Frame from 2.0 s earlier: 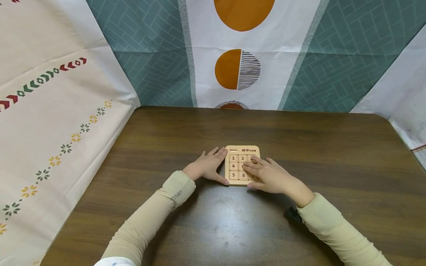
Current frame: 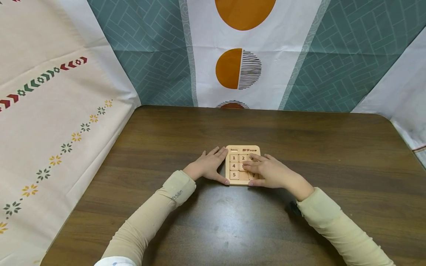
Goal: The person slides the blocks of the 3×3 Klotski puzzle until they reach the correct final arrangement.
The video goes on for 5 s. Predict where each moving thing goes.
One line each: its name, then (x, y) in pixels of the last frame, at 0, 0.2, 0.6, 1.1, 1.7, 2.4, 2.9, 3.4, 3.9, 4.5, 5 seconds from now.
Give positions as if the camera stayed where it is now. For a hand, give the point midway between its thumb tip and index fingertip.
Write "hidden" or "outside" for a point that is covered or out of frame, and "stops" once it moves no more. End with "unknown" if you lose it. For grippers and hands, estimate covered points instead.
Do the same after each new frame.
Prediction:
wooden number tile 5: (234, 175) (234, 174) (241, 175) (244, 175) (244, 175) (244, 175) (244, 175) (244, 174) (243, 166) stops
wooden number tile 8: (244, 166) (244, 166) (244, 166) hidden hidden (242, 167) (235, 166) stops
right hand: (243, 177) (237, 184) (242, 186) (239, 180) (236, 188) (241, 177) (235, 177) (242, 182) (244, 177) (254, 184) (240, 186)

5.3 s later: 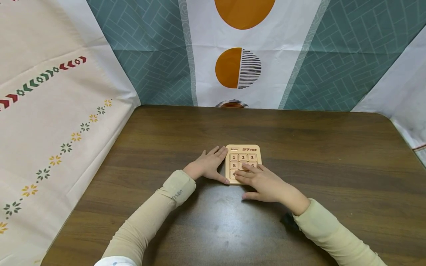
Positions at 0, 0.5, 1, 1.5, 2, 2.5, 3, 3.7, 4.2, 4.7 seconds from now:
wooden number tile 4: (234, 174) (240, 174) hidden hidden hidden (243, 175) (243, 172) (244, 168) stops
wooden number tile 5: (243, 166) (243, 166) (243, 166) (243, 166) (242, 166) (239, 165) (234, 166) stops
wooden number tile 7: hidden hidden hidden hidden hidden hidden hidden hidden (254, 174) (245, 175)
wooden number tile 8: (234, 166) (234, 166) (234, 166) (235, 171) (235, 174) stops
right hand: (236, 187) (241, 186) (240, 183) (232, 185) (237, 182) (238, 177) (236, 180) (243, 180) (250, 182) (243, 187)

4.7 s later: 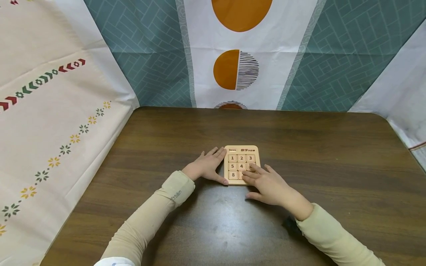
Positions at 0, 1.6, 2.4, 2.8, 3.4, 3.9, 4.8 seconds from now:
wooden number tile 6: (251, 166) (251, 173) (252, 175) (252, 175) (251, 170) (251, 166) (251, 166)
right hand: (242, 187) (250, 186) (251, 190) (251, 189) unknown

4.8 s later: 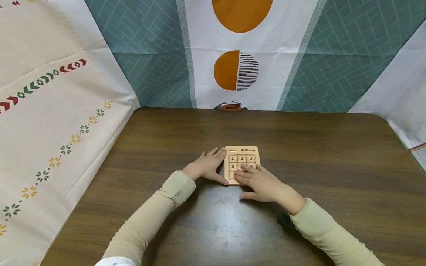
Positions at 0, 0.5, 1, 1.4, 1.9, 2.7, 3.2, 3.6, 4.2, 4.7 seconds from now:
wooden number tile 4: (241, 166) (241, 166) (241, 166) (241, 166) (240, 167) (233, 166) stops
wooden number tile 5: (233, 166) (233, 166) (233, 168) (233, 176) stops
wooden number tile 6: (251, 166) (251, 166) (251, 166) (251, 166) (251, 166) (251, 166) (251, 166) (249, 166) (242, 167) (242, 167)
wooden number tile 8: (234, 175) (243, 175) stops
right hand: (234, 186) (244, 186) (232, 182) (233, 190) (238, 178) (243, 187) (249, 185) (246, 180) (250, 185) (246, 182)

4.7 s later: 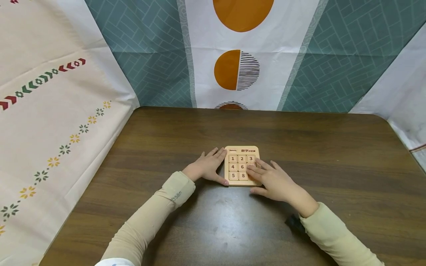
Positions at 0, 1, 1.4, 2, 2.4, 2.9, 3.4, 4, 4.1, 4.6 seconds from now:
wooden number tile 5: (233, 176) (241, 175) (242, 175) (243, 175) (243, 176) (243, 175) (242, 168) stops
wooden number tile 6: (242, 167) (242, 167) (242, 167) (242, 167) (240, 167) (234, 167) stops
right hand: (246, 182) (242, 189) (235, 183) (236, 190) (239, 179) (241, 184) (243, 178) (244, 187) (243, 185) (250, 185)

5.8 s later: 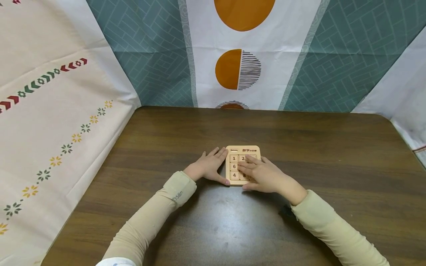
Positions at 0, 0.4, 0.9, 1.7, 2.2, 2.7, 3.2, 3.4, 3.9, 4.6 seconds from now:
wooden number tile 4: (234, 175) (234, 175) (235, 175) (234, 167) stops
wooden number tile 5: hidden hidden hidden (253, 166) (253, 166) (253, 166) (253, 166) (253, 166) (244, 167) (243, 167)
wooden number tile 6: (234, 166) (243, 166) (243, 166) (244, 167) (244, 167) (244, 168) (244, 175) stops
wooden number tile 8: (244, 175) (244, 175) (244, 175) (244, 176) (235, 175) stops
right hand: (239, 178) (241, 179) (234, 187) (245, 186) (237, 189) (244, 180) (248, 185) (252, 180) (245, 180) (249, 179)

